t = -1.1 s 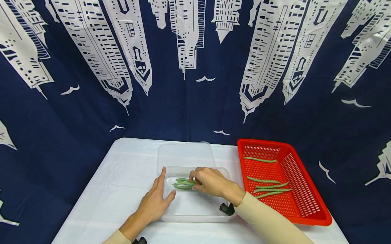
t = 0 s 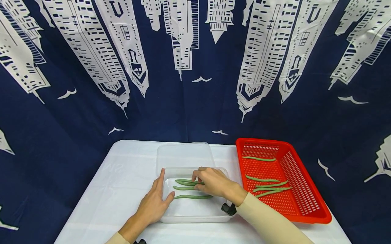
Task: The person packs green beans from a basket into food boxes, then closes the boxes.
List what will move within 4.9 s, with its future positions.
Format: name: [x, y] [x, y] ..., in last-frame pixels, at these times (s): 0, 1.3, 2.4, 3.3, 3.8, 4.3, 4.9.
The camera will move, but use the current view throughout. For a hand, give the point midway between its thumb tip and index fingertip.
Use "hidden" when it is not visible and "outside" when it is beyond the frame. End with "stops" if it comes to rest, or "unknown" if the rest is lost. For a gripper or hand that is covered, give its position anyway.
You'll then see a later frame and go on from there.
right hand: [199, 185] [227, 163] [257, 157] [259, 161] [262, 164] stops

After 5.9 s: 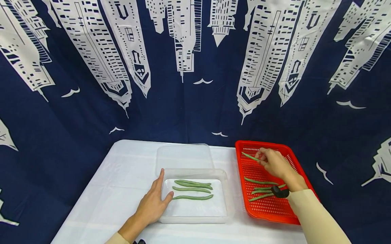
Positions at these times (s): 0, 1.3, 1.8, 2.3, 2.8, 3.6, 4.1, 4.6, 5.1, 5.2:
green bean: [258, 160] [221, 175] [208, 185] [199, 196] [195, 199] [195, 210] stops
right hand: [261, 161] [226, 176] [211, 185] [201, 197] [198, 200] [201, 196] [214, 189] [233, 177] [250, 171] [252, 171]

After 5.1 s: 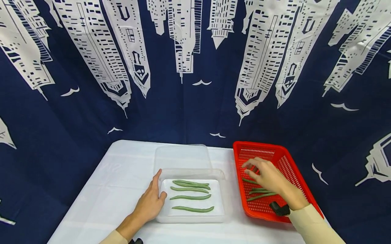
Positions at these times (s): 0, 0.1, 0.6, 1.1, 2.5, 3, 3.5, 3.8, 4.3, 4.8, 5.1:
green bean: [257, 182] [257, 182] [257, 182] [259, 183] [258, 183] [256, 178] [257, 175] [256, 173] [249, 173] [234, 176] [224, 180]
right hand: [248, 171] [250, 171] [258, 179] [259, 181] [258, 184] [259, 180] [262, 178] [259, 175] [249, 174] [235, 179] [226, 181]

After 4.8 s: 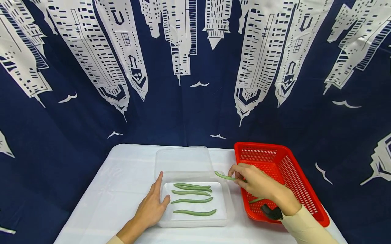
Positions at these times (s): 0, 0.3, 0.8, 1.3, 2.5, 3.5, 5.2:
green bean: [234, 179] [223, 183] [209, 189] [199, 197] [197, 209] stops
right hand: [236, 181] [226, 184] [210, 190] [200, 197] [212, 187] [253, 172] [274, 190]

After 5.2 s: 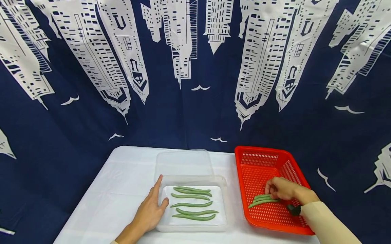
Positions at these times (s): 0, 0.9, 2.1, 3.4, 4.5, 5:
green bean: [271, 196] [271, 193] [265, 188] [220, 201] [199, 214] [196, 217]
right hand: [275, 195] [273, 193] [263, 189] [223, 203] [201, 215] [197, 219]

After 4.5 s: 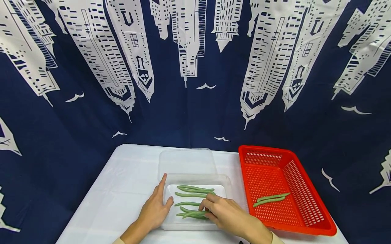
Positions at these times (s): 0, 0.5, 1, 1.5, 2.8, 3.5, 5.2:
right hand: [207, 214] [203, 218] [203, 218] [205, 215] [251, 187] [265, 190] [272, 199]

